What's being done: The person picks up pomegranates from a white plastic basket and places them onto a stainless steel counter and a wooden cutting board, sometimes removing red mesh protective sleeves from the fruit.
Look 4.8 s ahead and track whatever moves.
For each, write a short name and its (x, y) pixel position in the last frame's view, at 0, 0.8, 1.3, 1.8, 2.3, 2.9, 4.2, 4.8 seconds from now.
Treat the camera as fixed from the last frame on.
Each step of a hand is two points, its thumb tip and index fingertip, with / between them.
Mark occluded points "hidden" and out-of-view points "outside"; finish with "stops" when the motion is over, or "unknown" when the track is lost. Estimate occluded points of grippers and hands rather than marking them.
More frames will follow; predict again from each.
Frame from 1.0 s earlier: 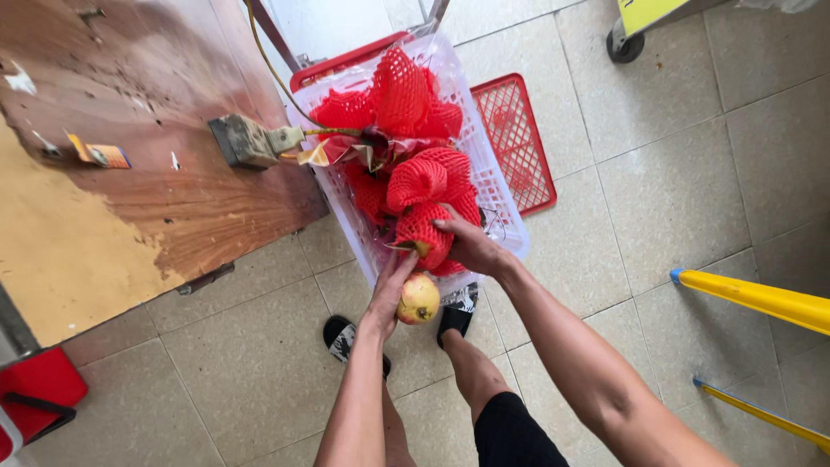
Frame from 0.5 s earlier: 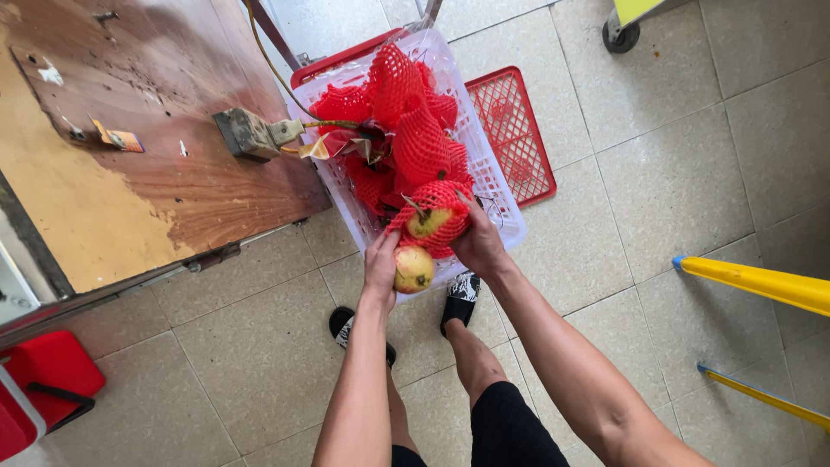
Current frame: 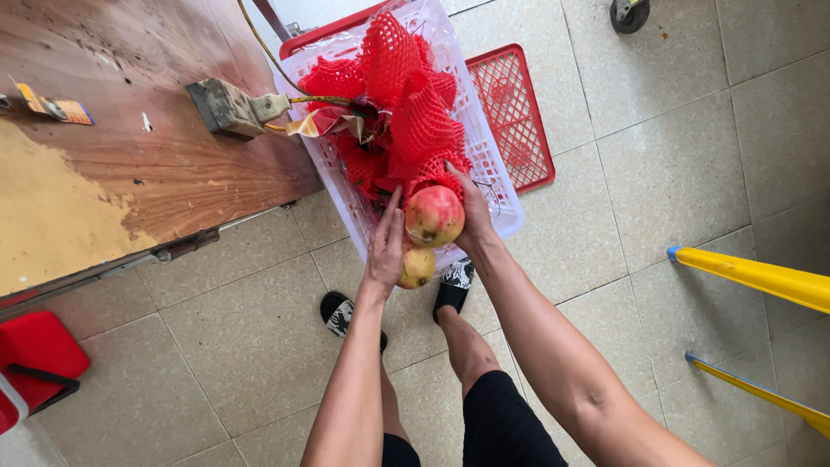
yellow pomegranate: (416, 266) (405, 299) (387, 297) (381, 287) (415, 272) (408, 269) (382, 239) outside
red-yellow pomegranate: (433, 215) (421, 248) (408, 243) (377, 229) (407, 204) (402, 209) (362, 202) (95, 453)
red mesh sleeve: (434, 182) (429, 209) (430, 181) (426, 195) (434, 210) (434, 210) (434, 210) hidden
left hand: (403, 212)/(397, 184) (388, 229)/(442, 249) (377, 233)/(423, 245) (345, 230)/(393, 223) (391, 216)/(424, 210) (385, 218)/(418, 215) (339, 209)/(378, 199) outside/(171, 432)
right hand: (449, 170)/(439, 162) (433, 196)/(424, 186) (438, 172)/(438, 160) (423, 206)/(430, 165) (410, 214)/(408, 174) (431, 183)/(421, 180) (390, 207)/(380, 166) (355, 211)/(346, 176)

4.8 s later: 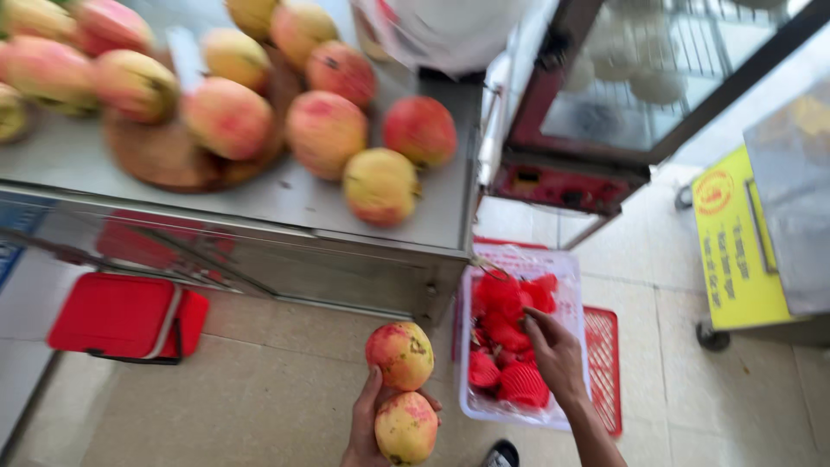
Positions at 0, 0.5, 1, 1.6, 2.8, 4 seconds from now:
yellow pomegranate: (406, 427) outside outside outside outside outside
red-yellow pomegranate: (399, 354) (69, 370) (109, 161) outside outside outside
pink-orange pomegranate: (227, 117) (227, 117) (227, 117) (227, 117) (204, 117) outside
small pink-yellow pomegranate: (134, 86) (134, 86) (134, 86) (134, 86) (134, 86) (193, 9)
left hand: (375, 368)/(423, 367) (61, 378)/(126, 336) outside/(50, 232) outside (92, 96)/(91, 49) (208, 23)/outside
right hand: (529, 323)/(527, 308) (136, 380)/(142, 295) (171, 128)/(115, 157) outside (215, 157)/(277, 121) (230, 31)/outside

